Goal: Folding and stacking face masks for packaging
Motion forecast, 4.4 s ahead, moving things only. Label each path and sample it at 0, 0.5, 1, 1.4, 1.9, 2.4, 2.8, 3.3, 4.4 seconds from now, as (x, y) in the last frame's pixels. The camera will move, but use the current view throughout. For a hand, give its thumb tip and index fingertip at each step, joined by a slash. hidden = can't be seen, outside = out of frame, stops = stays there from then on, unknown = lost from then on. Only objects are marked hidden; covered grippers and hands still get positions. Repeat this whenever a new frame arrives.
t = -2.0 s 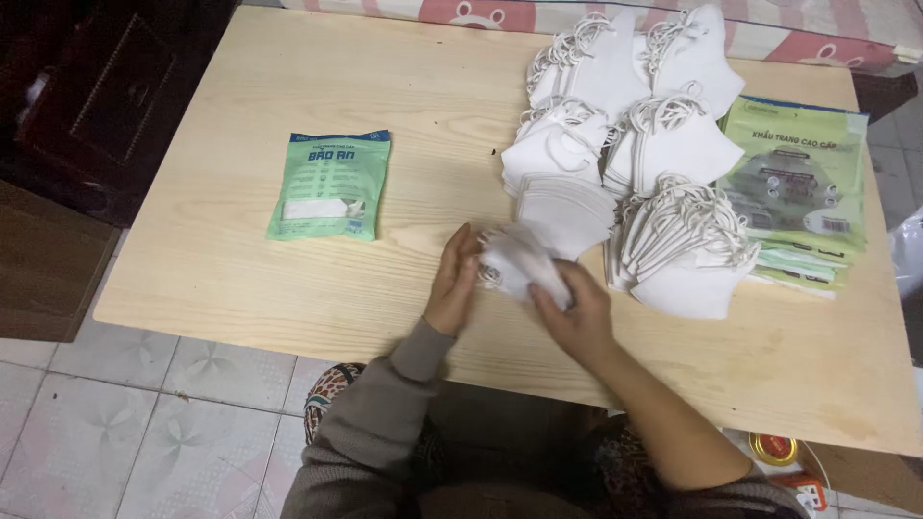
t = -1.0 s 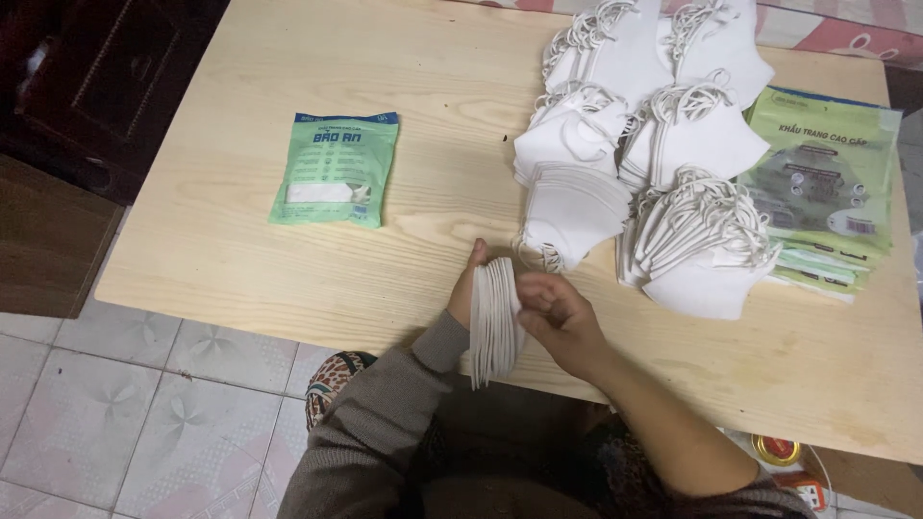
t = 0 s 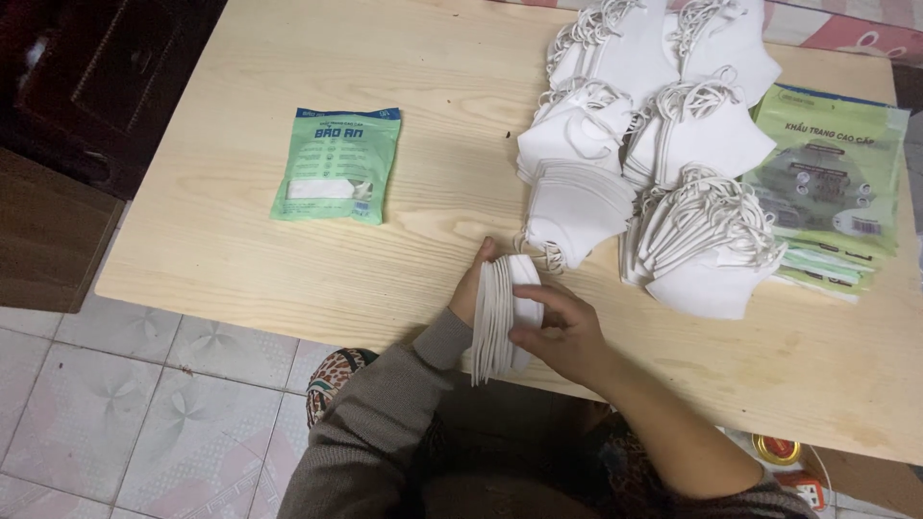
stack of white face masks: (503, 314) (508, 314) (507, 316) (509, 315) (509, 315) (510, 316) (511, 315) (513, 314) (588, 186)
left hand: (494, 234)/(542, 263) (502, 230)/(538, 250) (491, 238)/(513, 246) (491, 236)/(516, 244) (490, 239)/(509, 242) (494, 234)/(511, 241) (494, 237)/(508, 245) (493, 233)/(508, 239) (476, 227)/(462, 207)
right hand: (510, 335)/(515, 291) (523, 319)/(518, 287) (526, 314)/(520, 284) (524, 321)/(527, 276) (516, 323)/(520, 286) (513, 328)/(518, 283) (516, 327)/(520, 287) (514, 324)/(521, 286) (631, 238)/(637, 210)

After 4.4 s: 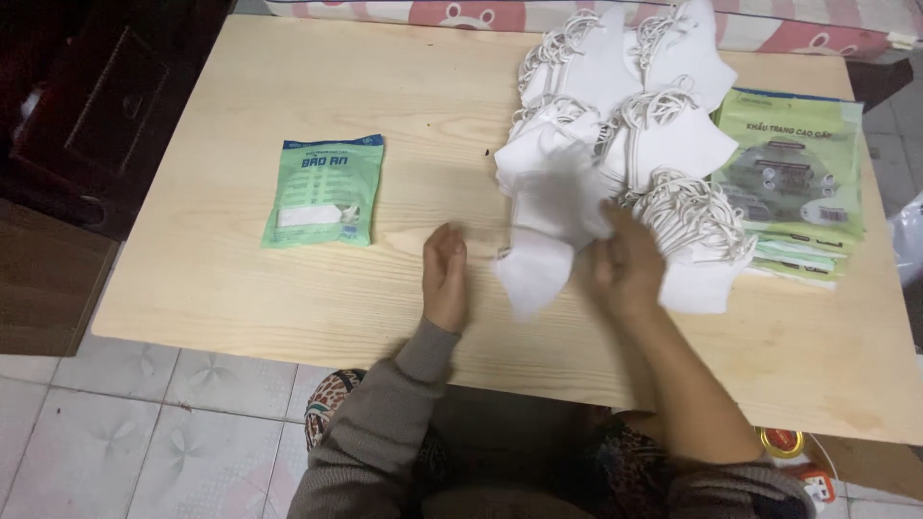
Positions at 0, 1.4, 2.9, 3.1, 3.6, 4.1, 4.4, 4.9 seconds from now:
stack of white face masks: (560, 195) (425, 243) (312, 268) (335, 264) (545, 329) (566, 286) (518, 307) (499, 316)
yellow-green mask pouch: (790, 163) (790, 163) (516, 276) (441, 307) (420, 311) (415, 308) (411, 306) (416, 313)
left hand: (455, 240)/(442, 222) (450, 265)/(431, 255) (341, 263)/(332, 266) (361, 266)/(350, 266) (514, 372)/(512, 295) (471, 310)/(465, 260) (464, 319)/(460, 301) (458, 310)/(455, 297)
right hand: (605, 240)/(607, 213) (763, 219)/(769, 200) (493, 284)/(497, 239) (445, 303)/(451, 265) (557, 346)/(549, 307) (582, 289)/(586, 256) (530, 321)/(531, 285) (497, 323)/(499, 297)

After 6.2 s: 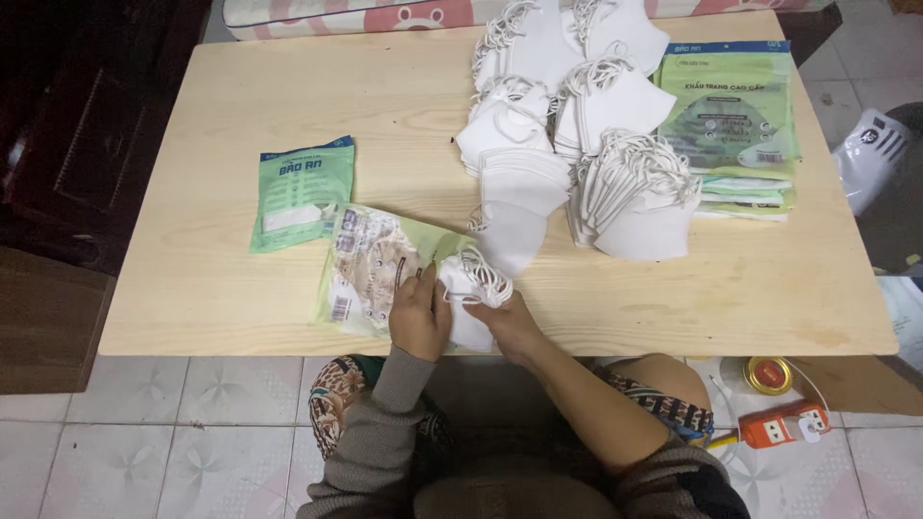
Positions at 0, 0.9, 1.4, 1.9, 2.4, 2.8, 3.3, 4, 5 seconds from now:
stack of white face masks: (470, 293) (472, 300) (425, 286) (414, 294) (429, 327) (348, 186) (335, 186) (369, 195) (344, 159)
yellow-green mask pouch: (389, 274) (407, 291) (423, 283) (428, 294) (439, 321) (349, 175) (343, 182) (367, 186) (342, 149)
green and blue Bao An mask pack: (303, 193) (303, 193) (303, 193) (303, 193) (303, 193) (303, 193) (303, 193) (239, 201) (239, 162)
white face mask: (511, 236) (511, 236) (511, 236) (511, 236) (511, 236) (486, 249) (494, 249) (492, 248) (501, 240)
left hand: (437, 286)/(433, 267) (447, 289)/(447, 268) (486, 314)/(490, 286) (505, 340)/(512, 317) (412, 326)/(409, 310) (351, 252)/(337, 202) (348, 241)/(351, 197) (321, 198)/(278, 172) (289, 163)/(253, 143)
right hand: (462, 298)/(463, 282) (464, 300)/(464, 282) (468, 316)/(459, 304) (454, 305)/(440, 301) (450, 284)/(440, 278) (493, 244)/(488, 245) (512, 252)/(515, 230) (503, 247)/(511, 218) (345, 207)/(349, 175)

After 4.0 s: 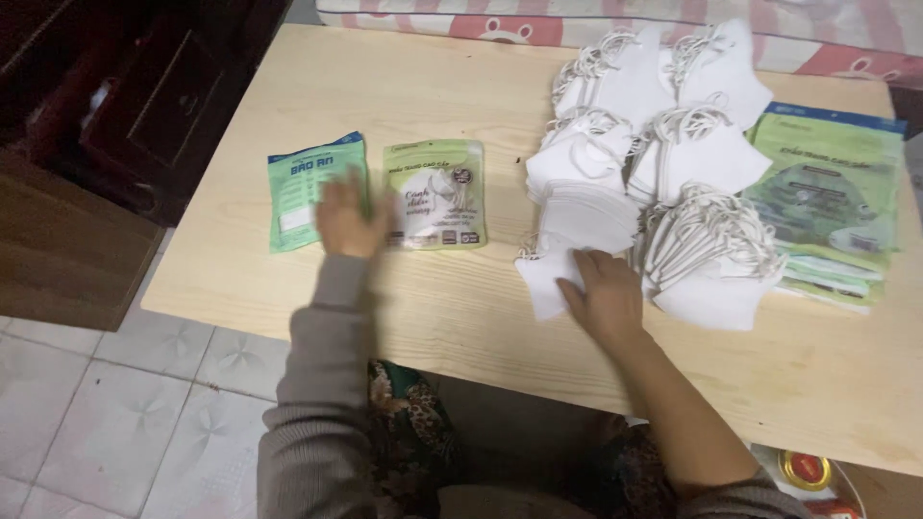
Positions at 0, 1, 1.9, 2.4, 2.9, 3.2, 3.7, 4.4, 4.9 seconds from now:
stack of white face masks: (436, 202) (418, 162) (433, 167) stops
yellow-green mask pouch: (436, 193) (420, 152) (433, 162) stops
green and blue Bao An mask pack: (317, 190) (312, 145) (337, 155) stops
white face mask: (551, 280) (559, 272) (561, 277) (564, 276) (540, 302) (527, 298) (531, 295) hidden hidden
white face mask: hidden hidden hidden hidden (594, 229) (581, 232) (585, 235) (549, 302) (546, 302)
left hand: (389, 197)/(354, 164) (362, 155)/(331, 129) (529, 257)/(531, 243) (530, 258)/(537, 248) (533, 275)/(546, 268) (514, 264)/(525, 263) (513, 254)/(527, 249) (523, 261)/(535, 258) (523, 262)/(536, 261)
right hand: (562, 281)/(575, 252) (407, 208)/(417, 177) (576, 286)/(602, 251) (586, 281)/(611, 246) (557, 272)/(560, 261) (582, 241)/(596, 213) (599, 244)/(613, 217) (555, 281)/(561, 275) (553, 282)/(558, 275)

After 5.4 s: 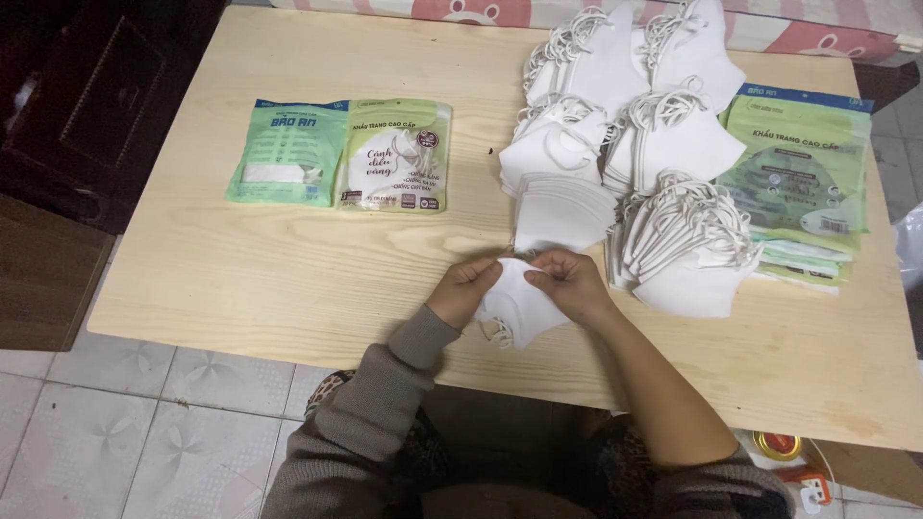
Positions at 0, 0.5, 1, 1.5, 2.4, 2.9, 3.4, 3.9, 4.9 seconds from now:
white face mask: (562, 219) (555, 227) (553, 230) (523, 301) (519, 302) (517, 301) hidden hidden hidden
white face mask: hidden hidden hidden (563, 220) (556, 223) (564, 228) (521, 302) stops
white face mask: hidden hidden hidden hidden hidden hidden (563, 215) (563, 215) (571, 234)
right hand: (525, 276)/(529, 268) (561, 226)/(573, 207) (580, 227)/(583, 219) (534, 275)/(538, 267) (554, 226)/(565, 208) (586, 227)/(594, 217) (527, 279)/(534, 274) (527, 277)/(533, 273) (590, 224)/(599, 217)

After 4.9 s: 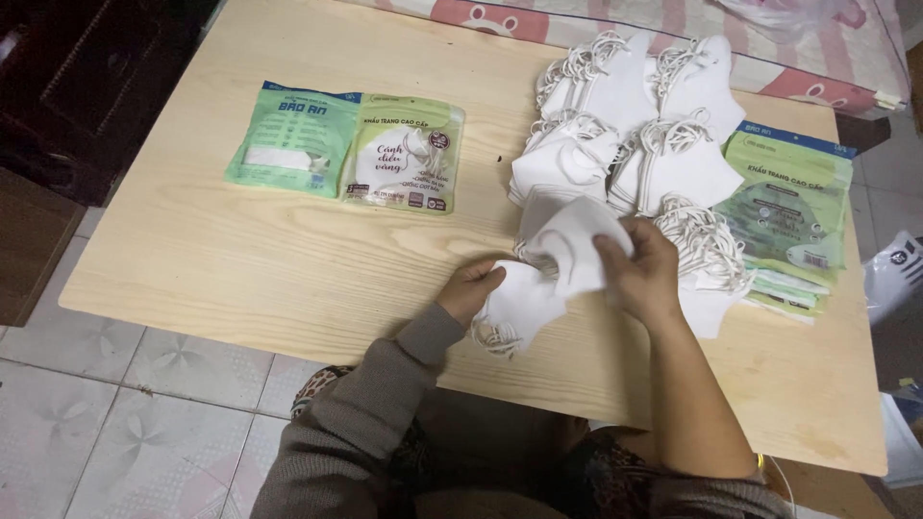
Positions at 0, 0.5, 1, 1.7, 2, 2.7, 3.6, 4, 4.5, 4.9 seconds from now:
white face mask: (580, 247) (525, 306) (523, 305) (523, 304) (520, 306) hidden hidden hidden hidden hidden
white face mask: hidden (567, 226) (567, 226) (556, 228) (573, 231) (522, 303) (523, 299) (518, 302) hidden hidden
white face mask: hidden hidden hidden hidden hidden (564, 222) (551, 223) (571, 246) (523, 301) (519, 299)
right hand: (599, 239)/(609, 233) (530, 281)/(537, 289) (528, 285)/(535, 290) (575, 227)/(580, 223) (606, 228)/(610, 220) (539, 279)/(538, 281) (563, 224)/(576, 215) (598, 232)/(605, 223) (540, 273)/(543, 274) (534, 258)/(548, 245)

